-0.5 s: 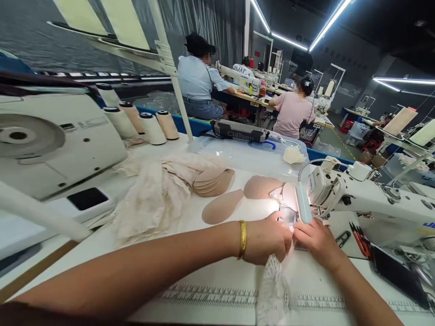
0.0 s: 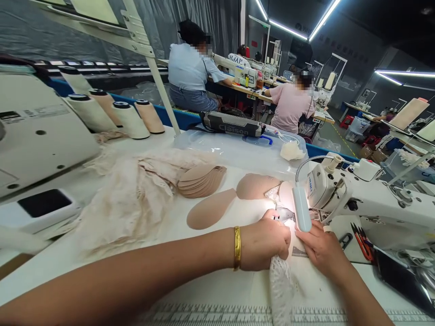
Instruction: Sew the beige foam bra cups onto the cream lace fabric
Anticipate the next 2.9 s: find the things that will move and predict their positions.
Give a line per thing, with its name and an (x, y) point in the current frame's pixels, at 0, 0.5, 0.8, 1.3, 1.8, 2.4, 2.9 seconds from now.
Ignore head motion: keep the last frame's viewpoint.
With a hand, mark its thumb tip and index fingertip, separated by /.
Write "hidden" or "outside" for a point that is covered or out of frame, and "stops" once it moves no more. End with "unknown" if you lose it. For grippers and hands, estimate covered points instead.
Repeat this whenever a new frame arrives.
beige foam bra cup: (291, 237) (293, 236) (292, 233) (291, 226) (291, 221) (290, 213) (290, 230)
cream lace piece: (281, 281) (285, 279) (285, 271) (288, 258) (291, 251) (296, 237) (286, 239)
left hand: (270, 257)/(273, 266) (277, 259)/(277, 263) (279, 251)/(275, 257) (278, 241)/(272, 246) (293, 235)/(275, 243) (294, 228)/(296, 233) (277, 249)/(284, 240)
right hand: (306, 239)/(294, 238) (309, 236)/(295, 234) (310, 237)/(295, 233) (303, 248)/(291, 251) (306, 244)/(296, 249) (315, 229)/(306, 222) (301, 241)/(292, 230)

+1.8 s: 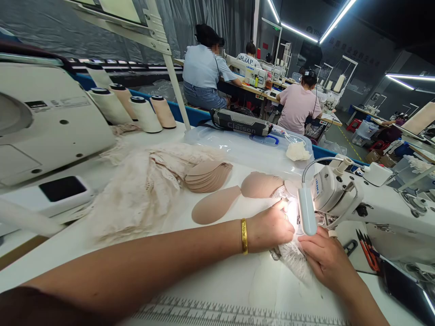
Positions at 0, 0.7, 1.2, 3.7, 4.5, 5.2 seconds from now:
beige foam bra cup: (294, 223) (294, 215) (293, 232) (294, 222) (292, 210) (290, 204)
cream lace piece: (294, 254) (299, 240) (288, 241) (286, 220) (280, 205) (275, 195)
left hand: (296, 238)/(277, 244) (297, 230)/(299, 235) (279, 251)/(287, 242) (282, 241)/(280, 248) (288, 221)/(283, 227) (272, 191)/(268, 194)
right hand: (309, 248)/(298, 253) (319, 233)/(310, 225) (304, 244)/(295, 232) (310, 247)/(303, 253) (309, 239)/(300, 239) (307, 238)/(300, 240)

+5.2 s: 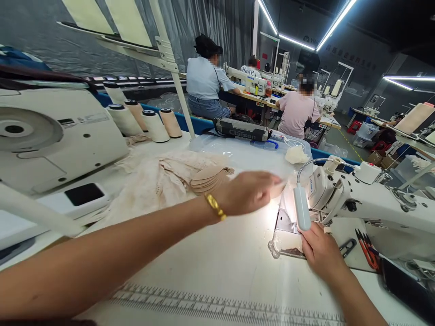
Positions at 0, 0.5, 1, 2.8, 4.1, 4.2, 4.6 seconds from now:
cream lace piece: (273, 196) (250, 210) (253, 213) (201, 179) (188, 181) stops
black thread snips: (347, 247) (347, 247) (347, 247) (362, 242) (358, 263) stops
cream lace piece: hidden hidden hidden hidden (256, 254) (255, 258) (251, 283)
left hand: (270, 192)/(267, 195) (285, 234)/(286, 238) (288, 231)/(289, 234) (232, 204)/(245, 196) (267, 236)/(262, 243) (270, 229)/(269, 236) (266, 268)/(269, 262)
right hand: (306, 237)/(299, 239) (307, 237)/(300, 237) (309, 236)/(300, 235) (354, 255)/(340, 243) (291, 270)/(289, 264) (296, 264)/(292, 265) (289, 256)/(287, 246)

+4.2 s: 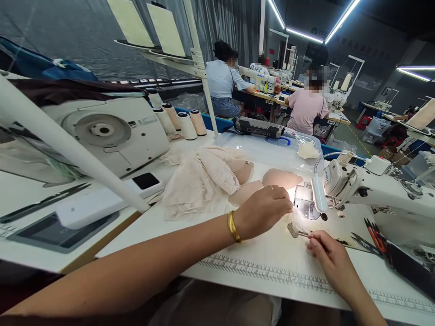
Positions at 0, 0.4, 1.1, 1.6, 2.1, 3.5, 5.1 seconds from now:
cream lace piece: (277, 234) (274, 254) (276, 236) (275, 231) (276, 245) (290, 226) (283, 195)
beige foam bra cup: (281, 178) (281, 178) (287, 180) (270, 181) (288, 225) (304, 220) (301, 194)
left hand: (290, 210)/(289, 216) (287, 240)/(290, 237) (286, 189)/(280, 191) (269, 175)/(274, 175) (290, 236)/(294, 221) (296, 221)/(293, 226) (298, 201)/(297, 206)
right hand: (311, 240)/(307, 242) (305, 234)/(302, 227) (300, 222)/(301, 234) (299, 216)/(298, 226) (295, 230)/(295, 236) (317, 228)/(308, 228) (315, 221)/(309, 222)

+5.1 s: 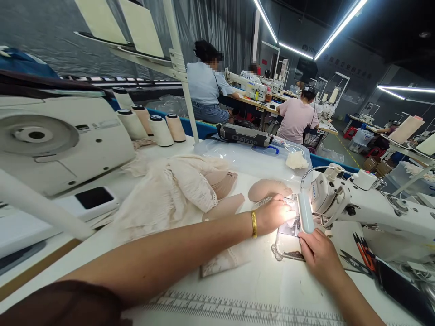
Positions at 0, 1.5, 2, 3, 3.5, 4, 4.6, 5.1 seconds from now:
cream lace piece: (268, 210) (262, 249) (284, 296) (295, 285) (294, 269) (295, 260) (295, 251) (294, 251)
beige foam bra cup: (288, 210) (289, 259) (292, 252) (296, 251) (296, 238) (295, 229) (293, 226) (294, 226)
left hand: (285, 216)/(285, 223) (286, 240)/(288, 236) (268, 270)/(270, 284) (277, 255)/(285, 266) (273, 242)/(277, 250) (280, 240)/(282, 243) (283, 235)/(286, 237) (277, 232)/(285, 237)
right hand: (303, 240)/(297, 241) (292, 263)/(305, 234) (303, 245)/(297, 254) (313, 242)/(299, 240) (312, 245)/(302, 250) (315, 243)/(305, 245) (318, 234)/(309, 227) (319, 237)/(309, 228)

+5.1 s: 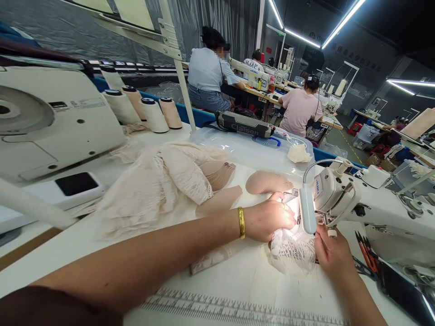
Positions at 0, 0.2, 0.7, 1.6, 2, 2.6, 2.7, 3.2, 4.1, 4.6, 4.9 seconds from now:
cream lace piece: (293, 250) (289, 239) (287, 220) (288, 207) (288, 206) (287, 206) (287, 206) (287, 206) (290, 202) (283, 205) (283, 205)
beige foam bra cup: (294, 223) (291, 230) (292, 242) (295, 233) (296, 231) (296, 232) (296, 232) (294, 225) (291, 208) stops
left hand: (275, 229)/(284, 234) (279, 230)/(285, 231) (277, 248)/(279, 242) (282, 224)/(292, 234) (279, 225)/(291, 235) (280, 226)/(291, 236) (280, 226)/(293, 236) (281, 230)/(283, 232) (288, 227)/(285, 233) (255, 196)/(259, 199) (223, 235)/(218, 233)
right hand: (320, 236)/(310, 226) (302, 248)/(297, 231) (313, 246)/(307, 250) (309, 235)/(301, 223) (312, 236)/(307, 228) (317, 233)/(312, 227) (317, 233)/(313, 228) (316, 235)/(313, 232) (307, 237)/(299, 232) (309, 239)/(302, 234) (299, 251)/(292, 248)

